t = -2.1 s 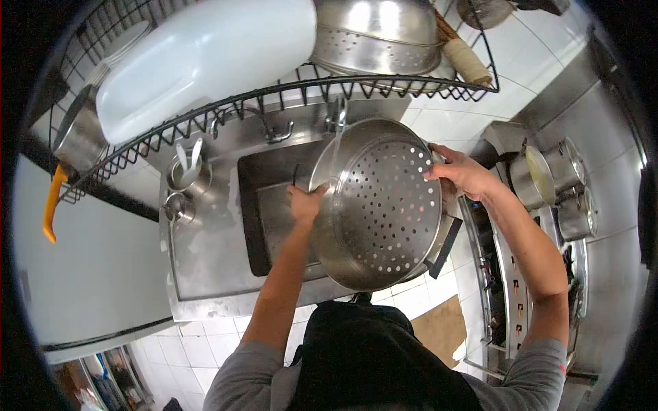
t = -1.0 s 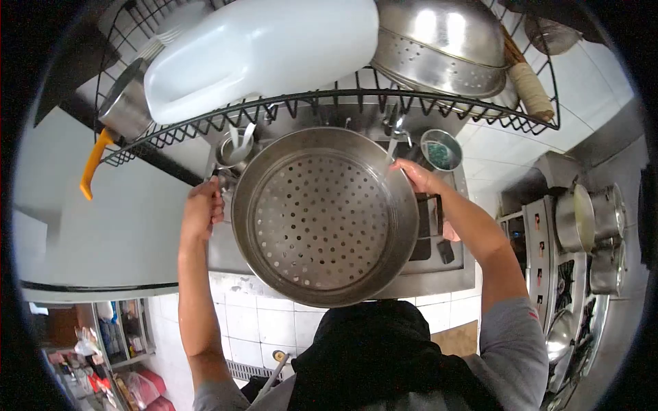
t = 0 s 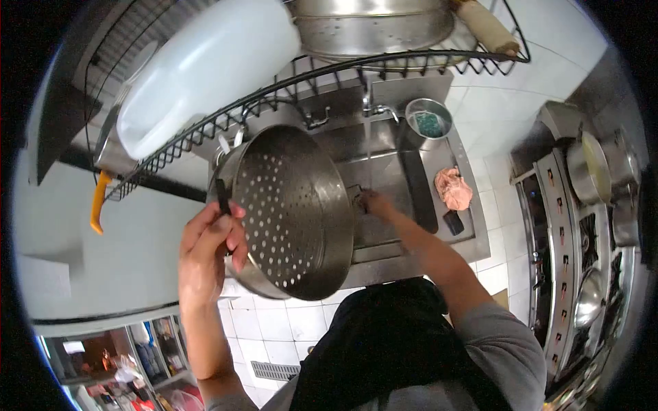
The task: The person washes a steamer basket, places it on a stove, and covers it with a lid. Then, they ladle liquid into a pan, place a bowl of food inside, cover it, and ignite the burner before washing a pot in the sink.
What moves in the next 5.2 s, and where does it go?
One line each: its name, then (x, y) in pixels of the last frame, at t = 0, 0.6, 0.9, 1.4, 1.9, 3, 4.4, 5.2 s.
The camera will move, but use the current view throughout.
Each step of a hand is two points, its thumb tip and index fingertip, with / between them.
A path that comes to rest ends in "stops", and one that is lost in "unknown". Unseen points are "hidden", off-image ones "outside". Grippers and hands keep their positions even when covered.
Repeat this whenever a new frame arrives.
perforated metal steamer basket: (286, 213) (292, 253) (340, 258) (530, 301) (580, 283) (603, 260) (607, 250) (607, 249)
domed steel lid with black knob: (589, 299) (589, 299) (589, 299) (589, 299) (589, 299) (593, 300) (609, 253) (610, 249)
left hand: (225, 217)/(238, 213) (250, 131)/(262, 102) (372, 145)/(351, 113) unknown
right hand: (360, 205)/(356, 196) (339, 228)/(339, 227) (365, 235)/(366, 233) (506, 252)/(505, 252) (596, 284)/(594, 282) (601, 306)/(602, 302) (618, 260)/(620, 256) (617, 254)/(619, 250)

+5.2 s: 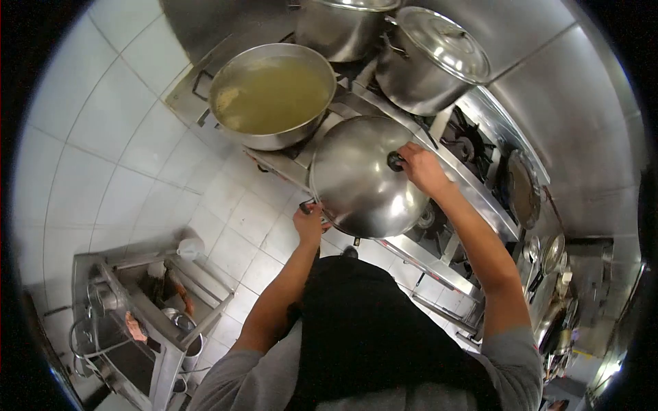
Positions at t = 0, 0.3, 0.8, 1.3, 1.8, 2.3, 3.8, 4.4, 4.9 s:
perforated metal steamer basket: (365, 181) (371, 180) (370, 198) (483, 310) (486, 383) (505, 362) (511, 342) stops
domed steel lid with black knob: (370, 177) (377, 176) (386, 200) (492, 316) (487, 384) (506, 364) (521, 345) stops
frying pan with black, metal-tipped handle: (554, 252) (554, 252) (554, 252) (554, 252) (554, 252) (554, 252) (551, 254) (560, 264) (479, 269)
long steel ladle: (532, 250) (532, 250) (532, 250) (532, 250) (532, 250) (532, 250) (532, 250) (523, 273) (554, 248)
left hand: (319, 204)/(317, 207) (317, 208)/(314, 211) (306, 204)/(295, 206) (478, 271)/(479, 261) (514, 357)/(517, 348) (533, 336)/(531, 334) (546, 281)/(542, 277) (542, 306)/(541, 301) (459, 333)/(455, 330)
right hand: (402, 165)/(401, 155) (443, 135)/(446, 130) (432, 180)/(439, 184) (508, 342)/(504, 344) outside (493, 397)/(483, 399) (510, 346)/(513, 344) (513, 316)/(523, 306) (525, 315)/(531, 312)

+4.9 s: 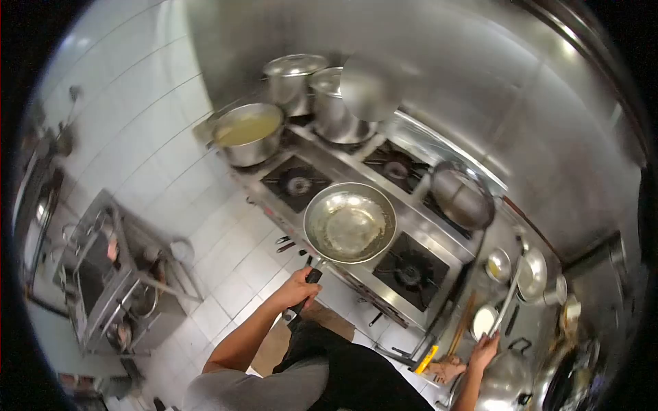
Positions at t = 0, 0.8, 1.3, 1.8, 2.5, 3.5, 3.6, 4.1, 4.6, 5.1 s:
frying pan with black, metal-tipped handle: (350, 223) (173, 211) (209, 110) (236, 114) (248, 121) (230, 108) (229, 107) (255, 114) (341, 175) (407, 250)
long steel ladle: (522, 250) (275, 132) (303, 138) (322, 140) (318, 141) (332, 176) (333, 179) (352, 224) (408, 304) (498, 285)
left hand: (321, 288)/(317, 284) (182, 265)/(177, 265) (200, 146)/(196, 148) (220, 140)/(218, 138) (222, 140)/(220, 140) (208, 135)/(206, 135) (207, 134)/(205, 134) (223, 140)/(218, 142) (290, 203)/(289, 202) (356, 268)/(356, 266)
right hand: (486, 335)/(496, 331) (282, 208)/(284, 206) (298, 203)/(301, 203) (291, 193)/(295, 194) (252, 190)/(258, 192) (252, 227)/(260, 228) (253, 231)/(261, 232) (276, 281)/(281, 282) (315, 366)/(322, 364) (444, 349)/(457, 348)

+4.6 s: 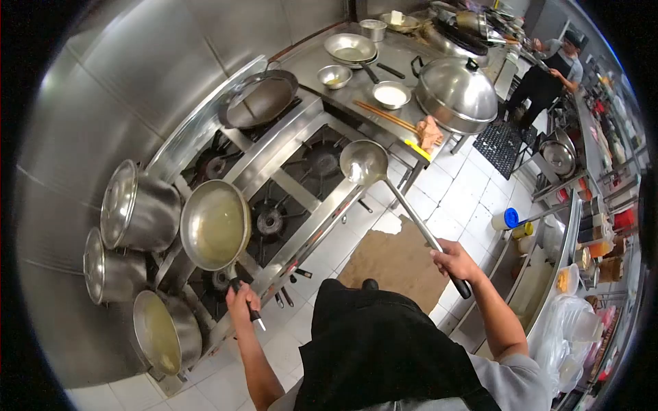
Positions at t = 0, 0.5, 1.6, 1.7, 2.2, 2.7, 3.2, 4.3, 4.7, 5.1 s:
frying pan with black, metal-tipped handle: (215, 225) (302, 163) (322, 154) stops
long steel ladle: (364, 162) (356, 77) (335, 77) stops
yellow long-nosed lighter: (417, 150) (417, 150) (415, 143) (415, 144) (401, 177) (357, 179) (428, 141) hidden hidden hidden
bamboo steamer with dish of food: hidden hidden hidden hidden hidden hidden hidden (593, 285) (595, 282) (602, 238)
left hand: (245, 286)/(243, 286) (319, 216)/(316, 216) (341, 225)/(349, 221) (345, 220)/(349, 218) (344, 207)/(347, 203) (335, 284)/(338, 288) (347, 238)/(342, 243) (592, 255)/(582, 259) (600, 265)/(595, 273) (601, 221)/(600, 226)
right hand: (432, 254)/(427, 248) (414, 131)/(414, 120) (419, 148)/(417, 138) (422, 150)/(416, 139) (407, 178)/(405, 178) (360, 177)/(362, 184) (429, 148)/(432, 137) (597, 303)/(591, 303) (595, 295)/(590, 303) unknown

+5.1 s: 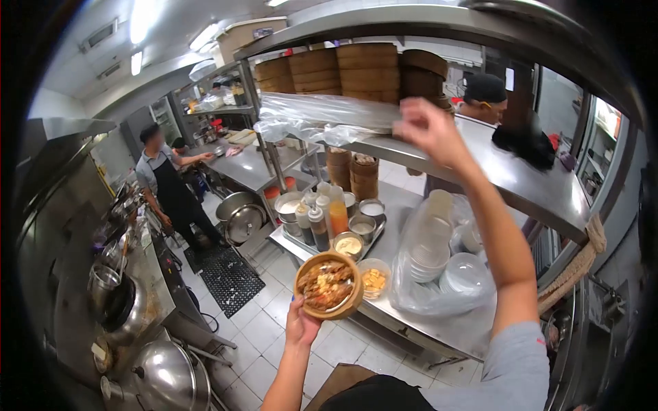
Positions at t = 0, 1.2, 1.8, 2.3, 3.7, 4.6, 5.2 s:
bamboo steamer with dish of food: (328, 285) outside hidden hidden outside stops
empty slatted bamboo steamer: hidden (262, 238) outside outside hidden hidden hidden
left hand: (302, 298)/(310, 281) outside unknown
right hand: (399, 129)/(405, 109) (303, 248)/(290, 220) outside outside outside outside outside

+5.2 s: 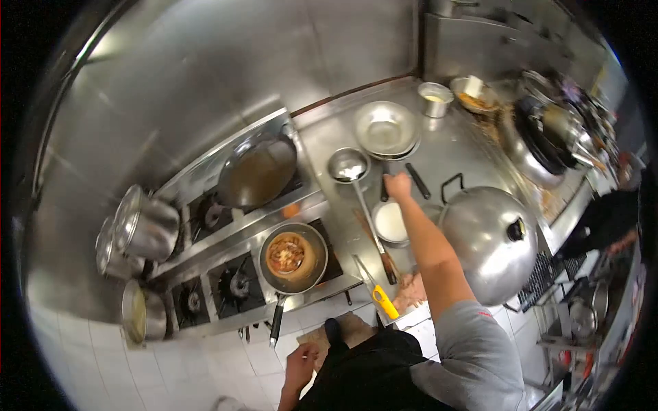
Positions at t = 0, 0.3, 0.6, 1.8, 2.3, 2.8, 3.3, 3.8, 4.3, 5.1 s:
silver frying pan with black handle: (387, 127) (386, 127) (384, 106) (290, 255) (294, 255) (293, 255) (292, 255) (293, 255) (291, 256) (289, 259)
left hand: (313, 350)/(314, 345) (291, 385)/(293, 384) (292, 381)/(294, 379) (262, 401)/(265, 400) stops
right hand: (383, 175)/(394, 180) (380, 167)/(380, 170) (383, 165)/(385, 167) (316, 308)/(320, 299) (317, 306)/(323, 297) (317, 306)/(322, 297) (315, 306)/(321, 298) (315, 305)/(321, 296) (317, 306)/(321, 296) (322, 315)/(332, 303)

